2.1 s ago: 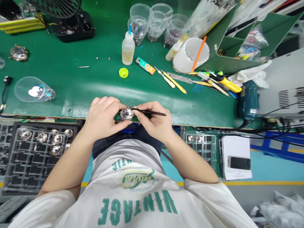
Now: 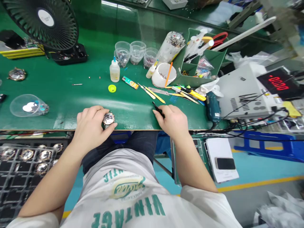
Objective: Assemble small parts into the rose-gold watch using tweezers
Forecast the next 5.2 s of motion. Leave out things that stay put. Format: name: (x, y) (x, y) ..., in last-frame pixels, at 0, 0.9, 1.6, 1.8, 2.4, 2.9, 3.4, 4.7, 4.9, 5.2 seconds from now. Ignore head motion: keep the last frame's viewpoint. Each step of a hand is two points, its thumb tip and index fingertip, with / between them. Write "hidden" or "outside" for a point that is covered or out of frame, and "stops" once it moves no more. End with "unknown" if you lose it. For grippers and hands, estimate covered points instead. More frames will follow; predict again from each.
black tweezers: (158, 110) (170, 104) (181, 111) stops
craft knife with pale yellow handle: (188, 97) (188, 97) hidden hidden hidden hidden hidden (131, 133) stops
left hand: (113, 121)/(108, 111) (106, 122)/(104, 117) (105, 124)/(107, 114) (106, 124)/(108, 115) (107, 125)/(107, 114) (108, 123)/(108, 114) (108, 124)/(108, 117) stops
right hand: (154, 110)/(158, 110) (177, 109)/(173, 106) (192, 100)/(189, 97) (192, 99)/(189, 94) (182, 96)/(177, 94) (195, 103)/(190, 102) (198, 105)/(194, 102) (119, 132)/(117, 131) stops

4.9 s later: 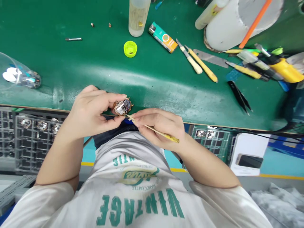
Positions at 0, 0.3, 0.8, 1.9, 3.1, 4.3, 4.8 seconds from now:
craft knife with pale yellow handle: (153, 129) (153, 129) (154, 129) (155, 129) (155, 128) (172, 137) (171, 140)
left hand: (122, 113)/(125, 99) (121, 113)/(125, 99) (123, 113)/(126, 99) (126, 113)/(128, 99) (122, 114)/(126, 99) (122, 109)/(125, 94) (127, 117)/(125, 100)
right hand: (137, 126)/(134, 127) (136, 127)/(133, 127) (136, 127)/(132, 126) (137, 125)/(135, 124) (137, 125)/(135, 124) (134, 118)/(138, 117) (134, 121)/(131, 120)

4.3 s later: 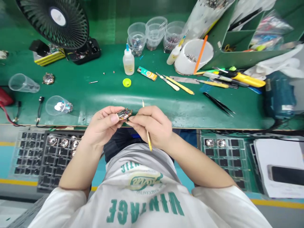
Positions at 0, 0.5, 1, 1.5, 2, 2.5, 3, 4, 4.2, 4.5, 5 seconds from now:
rose-gold watch case: (124, 115) (124, 118) (124, 120) (124, 120) (125, 122) (121, 120) (120, 120) (124, 120) stops
craft knife with pale yellow handle: (147, 129) (147, 130) (146, 131) (144, 131) (148, 131) (147, 126) (147, 125) (151, 135) (146, 138) (145, 137) (148, 138)
left hand: (120, 116)/(124, 110) (124, 120)/(124, 114) (124, 122)/(124, 117) (126, 124)/(123, 116) (125, 122)/(123, 116) (122, 123)/(122, 113) (122, 125)/(120, 115) (126, 129)/(120, 114) (129, 128)/(120, 113) (131, 130)/(119, 114) (130, 132)/(121, 116)
right hand: (129, 122)/(130, 120) (129, 124)/(126, 122) (128, 127)/(125, 123) (130, 127)/(126, 128) (129, 129)/(128, 126) (125, 124)/(125, 121) (123, 128)/(128, 122) (135, 128)/(133, 126) (134, 127)/(129, 127) (135, 128)/(129, 129) (137, 129)/(132, 131)

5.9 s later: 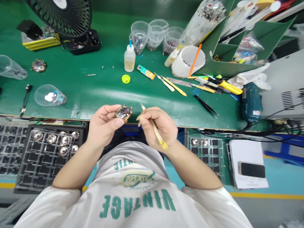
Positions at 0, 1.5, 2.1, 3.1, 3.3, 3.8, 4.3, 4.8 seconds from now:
craft knife with pale yellow handle: (155, 128) (146, 128) (145, 128) (143, 132) (143, 133) (143, 131) (143, 130) (142, 128)
left hand: (126, 120)/(119, 107) (123, 119)/(128, 107) (124, 118)/(126, 106) (123, 120)/(129, 104) stops
right hand: (143, 118)/(142, 120) (137, 127)/(131, 124) (135, 126)/(130, 123) (136, 128)/(129, 126) (135, 129)/(129, 125) (135, 127)/(130, 124) (135, 127)/(129, 123) (133, 121)/(127, 122)

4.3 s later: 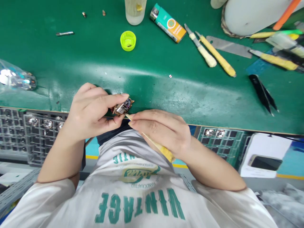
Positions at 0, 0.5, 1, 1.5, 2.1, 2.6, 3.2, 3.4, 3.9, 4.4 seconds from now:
craft knife with pale yellow handle: (151, 139) (147, 139) (158, 136) (155, 135) (152, 135) (151, 135) (149, 136) (143, 141) (179, 127) (179, 127)
right hand: (138, 131)/(129, 127) (135, 128)/(125, 126) (140, 127)/(135, 125) (138, 126)/(132, 124) (138, 126)/(130, 125) (136, 125)/(128, 123) (136, 126)/(127, 125) (132, 125)/(124, 125) (153, 114)/(151, 116) (153, 115)/(152, 115)

